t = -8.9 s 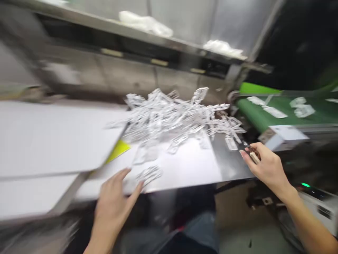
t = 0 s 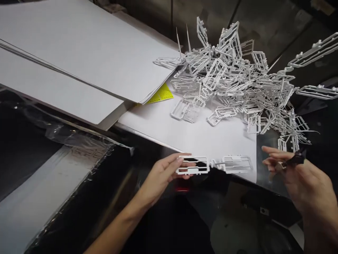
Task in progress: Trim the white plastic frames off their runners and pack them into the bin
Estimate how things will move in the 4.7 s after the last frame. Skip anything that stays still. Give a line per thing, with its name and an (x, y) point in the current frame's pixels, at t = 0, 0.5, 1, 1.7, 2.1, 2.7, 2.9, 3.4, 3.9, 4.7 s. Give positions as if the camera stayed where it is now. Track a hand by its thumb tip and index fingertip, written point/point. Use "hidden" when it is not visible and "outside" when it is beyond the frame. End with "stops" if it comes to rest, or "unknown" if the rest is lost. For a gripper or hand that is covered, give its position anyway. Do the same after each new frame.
cutters with cream handles: (292, 160) (265, 178) (247, 184) (205, 166) (208, 168) (217, 167) (225, 174) (243, 191) (231, 166) (242, 139)
white plastic frame: (193, 166) (184, 157) (187, 168) (178, 167) (179, 168) (191, 166) (195, 171) (207, 180) (207, 165) (183, 141)
white plastic frame: (238, 164) (229, 146) (222, 143) (218, 142) (218, 145) (239, 143) (243, 149) (274, 164) (226, 146) (212, 131)
curved white plastic runner: (217, 165) (208, 150) (208, 152) (199, 151) (200, 154) (217, 152) (218, 160) (235, 172) (231, 149) (206, 142)
left hand: (186, 158)/(192, 156) (175, 153)/(181, 147) (176, 172)/(186, 175) (167, 173)/(174, 173) (170, 173)/(176, 175) (165, 169)/(168, 148) (191, 171)/(196, 165) (204, 179)/(208, 180) (209, 163)/(209, 167) (187, 150)/(191, 149)
right hand: (286, 160)/(271, 159) (270, 167)/(252, 171) (252, 181)/(233, 177) (206, 170)/(199, 172) (207, 170)/(202, 179) (215, 171)/(209, 169) (223, 177)/(218, 173) (235, 191)/(231, 179) (231, 169)/(227, 179) (223, 138)/(234, 139)

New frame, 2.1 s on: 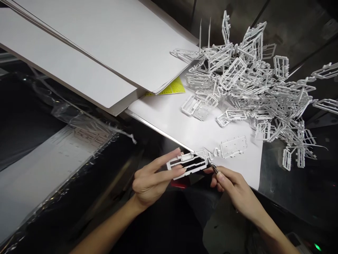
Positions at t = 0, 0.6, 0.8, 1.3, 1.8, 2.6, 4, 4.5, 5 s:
cutters with cream handles: (214, 169) (224, 169) (232, 177) (251, 198) (237, 170) (256, 144) (321, 196) (281, 174) (264, 203)
white plastic frame: (187, 164) (197, 164) (202, 170) (214, 181) (214, 165) (192, 138) stops
white plastic frame: (233, 147) (252, 148) (260, 155) (293, 174) (237, 149) (225, 132) (212, 163) (207, 172) (217, 183)
curved white plastic runner: (213, 153) (226, 154) (230, 162) (247, 177) (242, 153) (217, 142) (237, 174) (220, 148) (248, 174)
left hand: (176, 169)/(185, 172) (175, 164)/(180, 143) (201, 170)/(205, 164) (212, 179)/(216, 181) (218, 164)/(216, 167) (198, 148)/(201, 147) (197, 156)/(221, 204) (218, 177)/(213, 177) (218, 189)/(221, 189)
right hand: (215, 170)/(207, 179) (222, 173)/(216, 170) (230, 180)/(225, 175) (243, 197)/(238, 184) (238, 173)/(232, 182) (235, 140)/(246, 143) (254, 172)/(283, 179) (285, 179)/(265, 169) (256, 203)/(244, 187)

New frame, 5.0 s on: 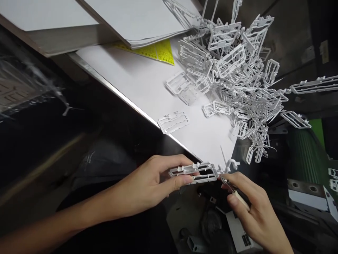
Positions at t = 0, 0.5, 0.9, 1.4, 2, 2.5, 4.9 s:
cutters with cream handles: (235, 193) (236, 198) (238, 202) (239, 204) (233, 168) (236, 161) (233, 157)
white plastic frame: (194, 173) (197, 179) (200, 181) (199, 183) (208, 162) (181, 128) hidden
curved white plastic runner: (228, 166) (231, 179) (232, 185) (232, 188) (239, 154) hidden hidden
pair of white frames on runner: (333, 180) (333, 180) (333, 180) (333, 180) (333, 180) hidden outside
left hand: (195, 179)/(196, 179) (196, 180)/(198, 183) (197, 182)/(200, 186) (197, 182)/(201, 186) (199, 164)/(193, 177) (173, 137)/(170, 150) unknown
right hand: (227, 193)/(219, 178) (223, 196)/(219, 178) (221, 198)/(218, 179) (221, 198)/(217, 181) (231, 171)/(234, 189) (230, 159)/(235, 150) outside

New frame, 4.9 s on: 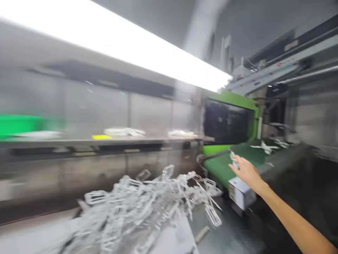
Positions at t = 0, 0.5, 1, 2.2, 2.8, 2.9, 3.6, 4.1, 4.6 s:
pair of white frames on runner: (234, 159) (214, 204) outside outside outside outside outside outside outside

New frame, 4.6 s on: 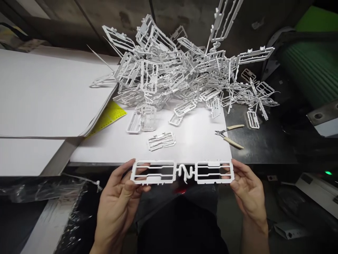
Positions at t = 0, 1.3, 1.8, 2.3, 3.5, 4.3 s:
cutters with cream handles: (228, 135) (228, 135) (228, 135) (229, 136) (204, 169) (207, 175)
pair of white frames on runner: (185, 171) (184, 166) (191, 171) (180, 151) (184, 152) (187, 158)
left hand: (135, 178)/(134, 161) (138, 166)/(138, 156) (146, 174)/(153, 160) (142, 169)/(145, 161) (152, 175)/(151, 165) (161, 176)/(171, 166)
right hand: (233, 179)/(234, 162) (224, 173)/(226, 151) (232, 156)/(231, 144) (232, 144)/(229, 129) (200, 176)/(194, 174) (199, 179)/(203, 185)

